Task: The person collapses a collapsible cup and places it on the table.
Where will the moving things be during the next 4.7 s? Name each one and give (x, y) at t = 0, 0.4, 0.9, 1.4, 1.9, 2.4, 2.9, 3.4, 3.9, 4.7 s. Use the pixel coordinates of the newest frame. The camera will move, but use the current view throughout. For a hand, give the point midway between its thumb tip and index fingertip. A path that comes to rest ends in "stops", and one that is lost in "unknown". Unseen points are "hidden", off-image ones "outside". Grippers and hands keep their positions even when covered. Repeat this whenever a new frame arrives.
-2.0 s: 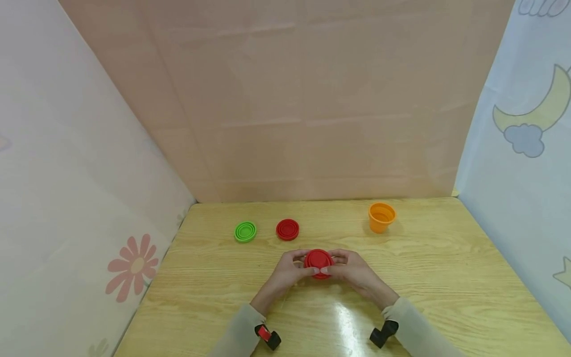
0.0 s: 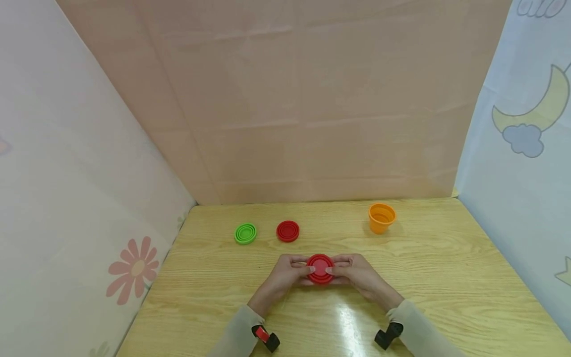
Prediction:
right hand: (331, 269) (330, 264) (328, 266) (334, 262) (334, 264) (332, 262) (338, 258) (337, 263) stops

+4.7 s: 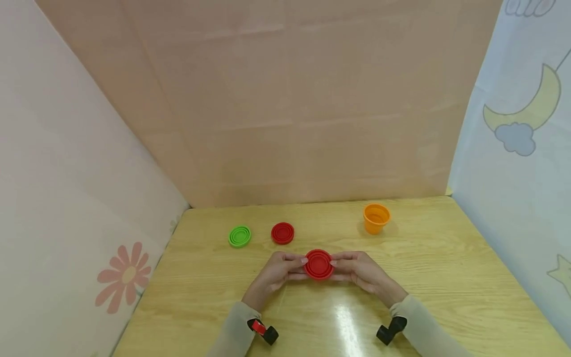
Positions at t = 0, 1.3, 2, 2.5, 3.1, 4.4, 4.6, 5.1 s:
red collapsible cup: (319, 265) (326, 238) (329, 230) stops
left hand: (313, 264) (322, 236) (324, 229) (324, 229) (323, 232) (352, 221) (358, 217) (370, 220)
right hand: (333, 265) (342, 235) (343, 228) (342, 228) (342, 229) (384, 216) (399, 211) (397, 219)

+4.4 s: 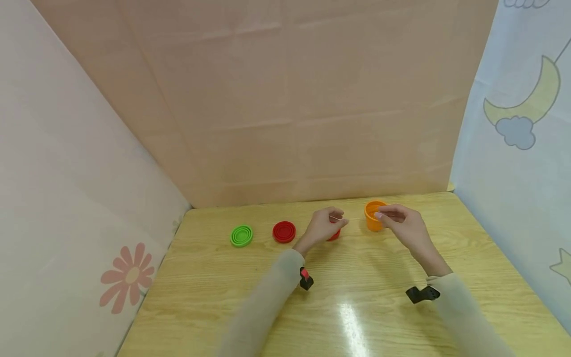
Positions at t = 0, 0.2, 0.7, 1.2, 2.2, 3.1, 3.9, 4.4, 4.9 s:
orange collapsible cup: (377, 215) (377, 215) (377, 215) (378, 214) (363, 218) (322, 258) (317, 260) (318, 253) (316, 252)
left hand: (353, 219) (359, 215) (372, 218) (383, 215) (367, 220) (323, 260) (318, 264) (316, 253) (316, 243)
right hand: (384, 213) (400, 208) (399, 216) (392, 215) (378, 220) (335, 262) (329, 264) (329, 255) (331, 247)

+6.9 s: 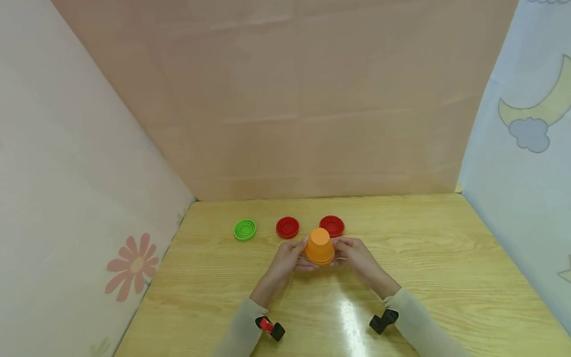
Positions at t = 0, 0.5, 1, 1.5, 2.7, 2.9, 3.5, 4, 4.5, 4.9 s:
orange collapsible cup: (320, 247) (319, 249) (320, 253) (321, 256) (318, 252) (316, 251) (316, 252) (318, 253) (321, 257) (322, 260)
left hand: (316, 245) (317, 249) (318, 251) (320, 252) (314, 251) (312, 249) (313, 250) (314, 255) (317, 265) (321, 269)
right hand: (333, 245) (331, 248) (329, 250) (331, 254) (330, 257) (328, 257) (330, 262) (331, 262) (333, 266) (333, 267)

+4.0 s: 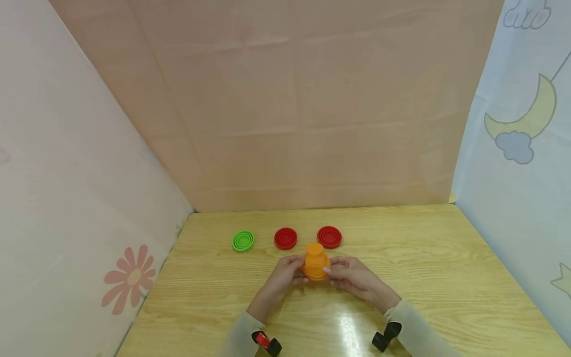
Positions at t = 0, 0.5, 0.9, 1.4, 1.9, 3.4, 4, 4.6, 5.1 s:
left hand: (312, 264) (315, 274) (319, 279) (319, 278) (320, 279) (322, 270) (323, 270) (329, 267) (322, 265)

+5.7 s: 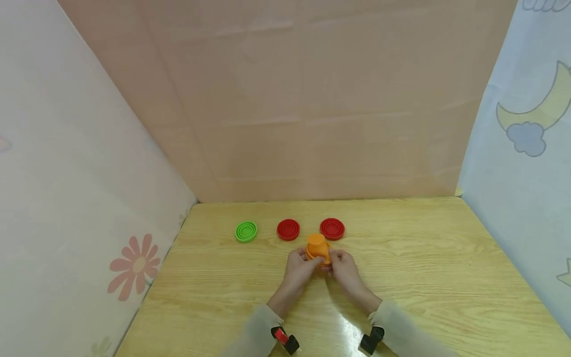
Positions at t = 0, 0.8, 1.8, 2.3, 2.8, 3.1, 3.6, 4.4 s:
orange collapsible cup: (319, 250) (324, 252) (323, 263) (322, 267) (322, 267) (322, 269) (322, 267) (328, 265)

